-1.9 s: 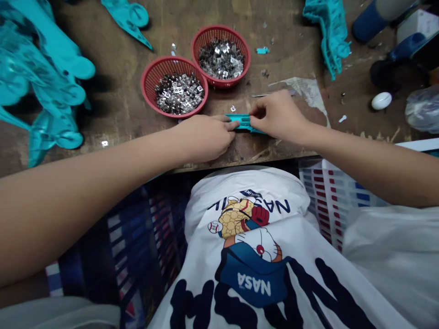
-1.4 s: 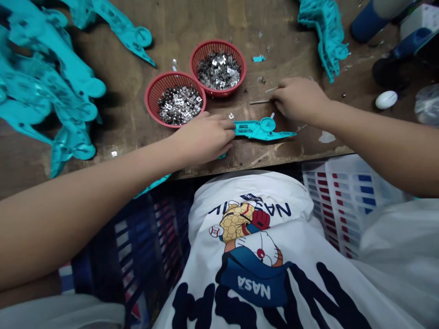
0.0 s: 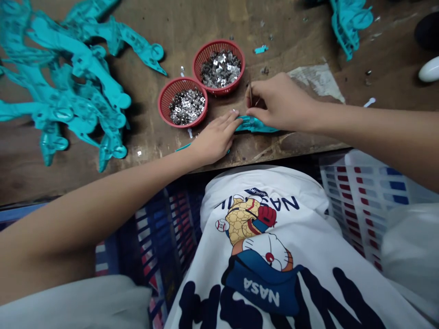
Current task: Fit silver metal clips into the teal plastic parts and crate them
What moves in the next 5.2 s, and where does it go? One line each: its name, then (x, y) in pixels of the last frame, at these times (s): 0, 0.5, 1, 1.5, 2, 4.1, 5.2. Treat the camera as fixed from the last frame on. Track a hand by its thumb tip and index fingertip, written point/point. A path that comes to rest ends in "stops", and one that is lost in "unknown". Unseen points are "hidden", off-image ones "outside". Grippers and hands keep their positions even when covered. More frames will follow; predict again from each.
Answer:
teal curved plastic part: (240, 125) (241, 124) (234, 132) (225, 112) outside outside outside
teal curved plastic part: hidden hidden hidden hidden hidden (220, 138) (231, 131)
small thin screwdriver: (251, 97) (254, 93) (261, 93) (260, 91) stops
left hand: (228, 140)/(243, 121) (229, 138)/(242, 122) (234, 134)/(239, 131) (228, 117)/(237, 112) (106, 31)/outside (175, 164)/(184, 162) (234, 148)/(248, 139)
right hand: (247, 113)/(243, 112) (247, 107)/(242, 104) (255, 135)/(234, 122) (259, 117)/(240, 114) outside (283, 125)/(268, 106) (229, 61)/(228, 62)

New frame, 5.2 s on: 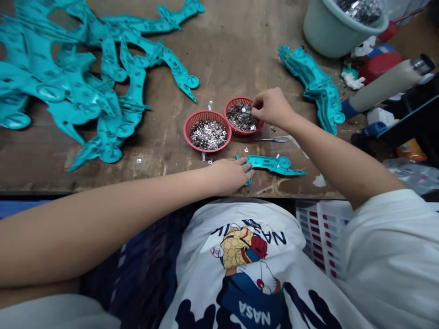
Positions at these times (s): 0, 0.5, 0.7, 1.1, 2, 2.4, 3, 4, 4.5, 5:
small silver metal clip: (252, 108) (274, 134) (275, 140) (274, 148) (263, 154) (267, 154) (263, 154) hidden hidden hidden
right hand: (251, 111)/(249, 111) (265, 140)/(274, 130) (266, 145)/(277, 136) (269, 157)/(271, 152) (267, 159)/(260, 156) (265, 158)/(262, 154) (261, 159)/(259, 155) (291, 139)/(280, 133) (287, 135)/(275, 135) (268, 163)/(266, 163)

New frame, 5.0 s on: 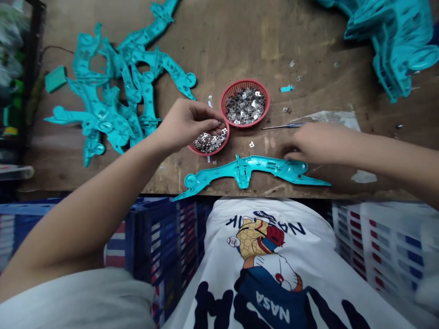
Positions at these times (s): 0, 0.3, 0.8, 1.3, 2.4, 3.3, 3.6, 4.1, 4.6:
teal curved plastic part: (242, 169) (242, 169) (253, 167) (259, 167) (263, 160) (261, 159) (258, 157) (250, 152) (277, 11)
small thin screwdriver: (283, 126) (283, 126) (283, 126) (283, 126) (274, 157) (277, 141) (275, 129) (272, 126) (269, 123)
small silver metal clip: (222, 124) (260, 130) (263, 152) (265, 156) hidden hidden hidden hidden hidden
left hand: (225, 124)/(219, 122) (271, 130)/(248, 127) (254, 171)/(259, 164) (258, 165)/(259, 163) (252, 166)/(267, 150) (253, 164)/(263, 156) (253, 161)/(259, 157) (250, 155)/(260, 151) (158, 41)/(184, 1)
right hand: (283, 155)/(282, 154) (262, 135)/(251, 132) (267, 151)/(263, 156) (268, 159)/(265, 164) (278, 159)/(275, 164) (275, 153)/(266, 150) (283, 143)/(278, 138) (277, 161)/(260, 150) (323, 74)/(321, 48)

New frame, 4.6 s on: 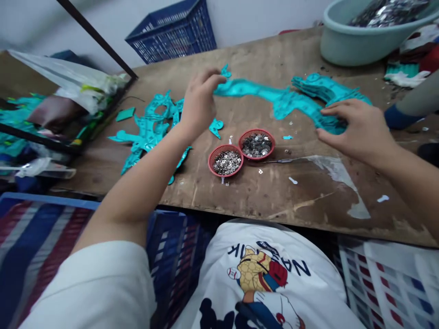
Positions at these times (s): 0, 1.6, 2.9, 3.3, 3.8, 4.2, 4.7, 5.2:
teal curved plastic part: (283, 100) (305, 122) stops
left hand: (213, 106)/(232, 91) (251, 199)/(264, 197) (244, 171)/(244, 168) (234, 161)/(231, 160) (230, 158)/(225, 160) (230, 155)/(227, 155) (230, 153)/(227, 152) (246, 163)/(241, 164)
right hand: (314, 133)/(311, 118) (280, 151)/(279, 151) (274, 175)/(279, 175) (278, 181)/(283, 178) (275, 189)/(283, 182) (278, 183)/(285, 185) (328, 164)/(322, 146) outside

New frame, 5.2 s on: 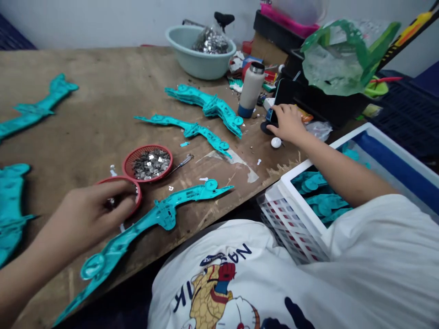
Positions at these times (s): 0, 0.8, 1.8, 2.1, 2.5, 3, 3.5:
teal curved plastic part: (165, 212) (165, 212) (186, 201) (187, 201) (183, 203) (185, 203) (189, 198)
small thin screwdriver: (180, 164) (180, 164) (180, 164) (180, 164) (184, 168) (195, 196) hidden
small silver metal clip: (136, 192) (156, 189) (186, 191) (187, 192) hidden hidden hidden
left hand: (135, 195)/(135, 199) (158, 193)/(173, 194) (180, 205)/(187, 206) (180, 205)/(184, 206) (176, 210)/(183, 206) (178, 210)/(185, 192) (180, 210)/(190, 188)
right hand: (266, 127)/(268, 109) (162, 182)/(155, 196) (190, 196)/(190, 195) (189, 194)/(189, 194) (190, 171)/(186, 171) (201, 197)/(199, 195) unknown

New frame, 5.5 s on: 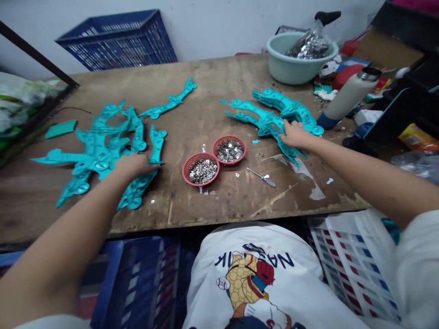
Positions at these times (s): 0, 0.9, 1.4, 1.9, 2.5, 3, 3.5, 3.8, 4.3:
teal curved plastic part: hidden (115, 79) (242, 202) (232, 191) stops
small silver metal clip: hidden hidden hidden hidden (240, 140) (252, 168) (260, 180) (259, 180) (255, 182)
right hand: (280, 134)/(286, 122) (212, 162)/(209, 123) (262, 200)/(255, 193) (241, 148)/(240, 149) (240, 141)/(238, 140) (245, 173)/(249, 171) (254, 183)/(258, 181) (255, 182)/(256, 180) (253, 183)/(257, 185)

